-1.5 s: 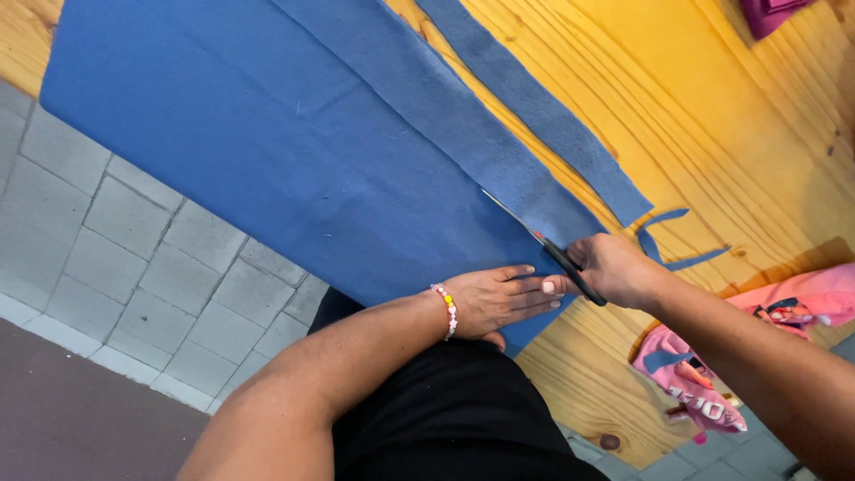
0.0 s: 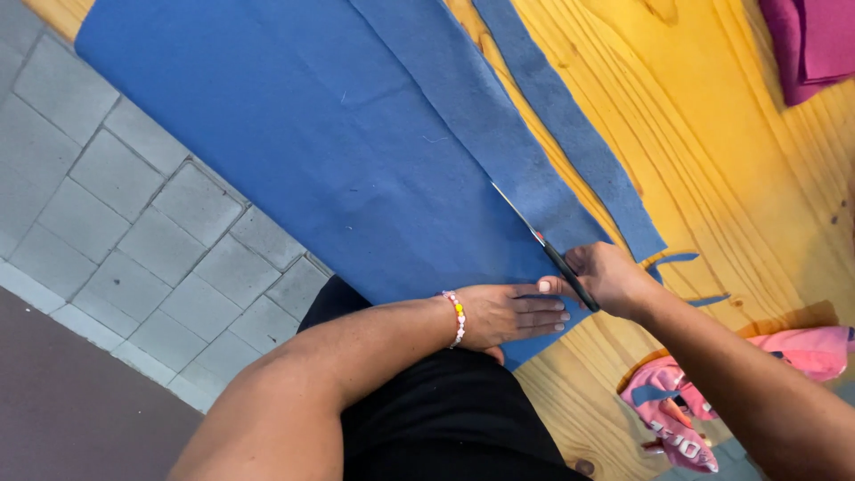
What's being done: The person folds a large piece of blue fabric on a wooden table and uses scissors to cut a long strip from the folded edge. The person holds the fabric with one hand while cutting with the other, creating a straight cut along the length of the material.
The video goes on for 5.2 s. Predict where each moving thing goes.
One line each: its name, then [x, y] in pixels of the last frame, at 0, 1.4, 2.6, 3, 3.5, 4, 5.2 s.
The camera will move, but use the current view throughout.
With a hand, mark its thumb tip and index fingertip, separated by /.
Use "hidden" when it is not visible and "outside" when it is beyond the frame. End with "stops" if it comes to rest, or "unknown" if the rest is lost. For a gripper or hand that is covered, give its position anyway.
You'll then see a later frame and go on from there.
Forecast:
black-handled scissors: [545, 243] [528, 224] [508, 195] [499, 186] [491, 177] [473, 164] [454, 139]
left hand: [500, 378]/[561, 326] [496, 377]/[560, 326] [496, 374]/[562, 325] [498, 373]/[563, 326] [502, 374]/[565, 329] [509, 367]/[565, 331] [517, 360]/[567, 333]
right hand: [534, 289]/[573, 295] [520, 267]/[553, 277] [503, 244]/[535, 250] [494, 234]/[527, 242] [484, 226]/[518, 234] [470, 210]/[508, 227] [452, 183]/[487, 199]

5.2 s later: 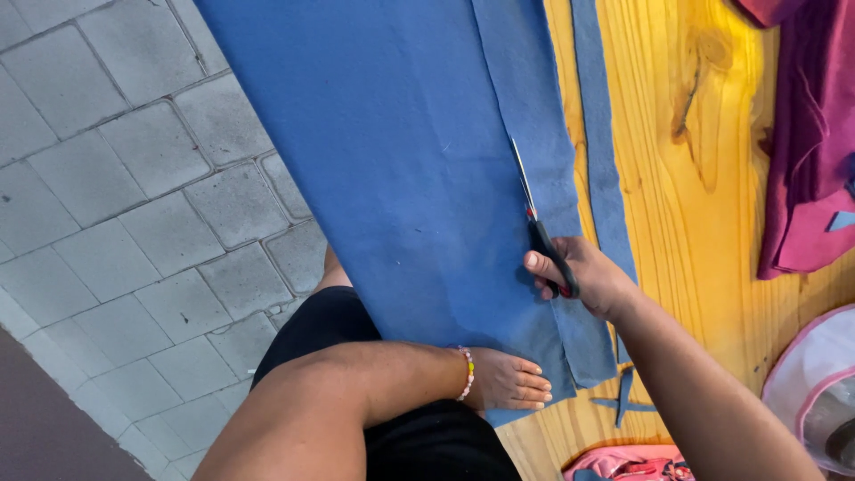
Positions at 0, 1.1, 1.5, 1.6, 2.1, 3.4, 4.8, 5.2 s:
black-handled scissors: [533, 219] [526, 187] [521, 174] [523, 174] [518, 162] [507, 126] [500, 83] [499, 74]
left hand: [488, 419]/[540, 406] [506, 411]/[541, 409] [507, 409]/[542, 409] [510, 407]/[542, 409] [515, 406]/[543, 410] [514, 392]/[530, 394] [423, 149]/[419, 28] [423, 149]/[418, 27]
right hand: [521, 258]/[543, 279] [515, 226]/[545, 253] [510, 215]/[540, 243] [511, 214]/[544, 243] [507, 200]/[537, 228] [494, 165]/[525, 191] [485, 116]/[507, 153] [486, 111]/[512, 147]

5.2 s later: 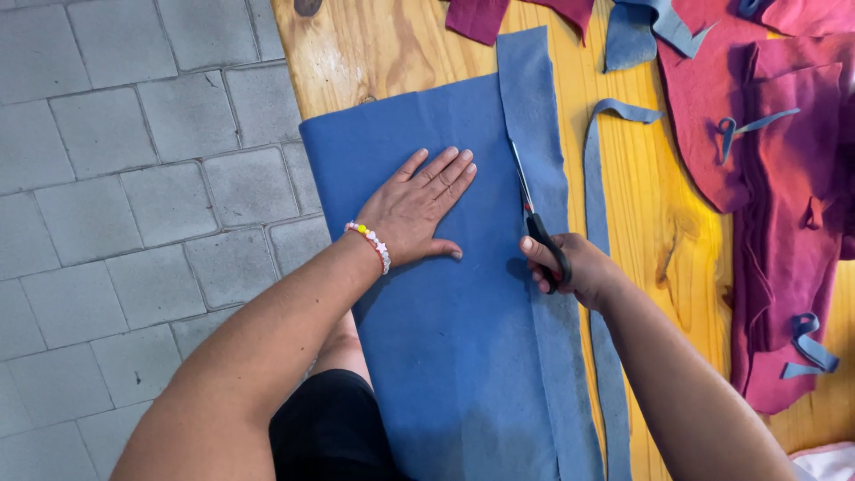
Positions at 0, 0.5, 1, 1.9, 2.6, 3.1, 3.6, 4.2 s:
black-handled scissors: [530, 212] [528, 201] [524, 187] [522, 165] [517, 137] [515, 123] [513, 110] [509, 107]
right hand: [518, 239]/[533, 269] [515, 229]/[532, 258] [510, 213]/[525, 245] [507, 190]/[522, 223] [499, 157]/[516, 195] [497, 138]/[513, 180] [495, 128]/[514, 165] [493, 124]/[514, 167]

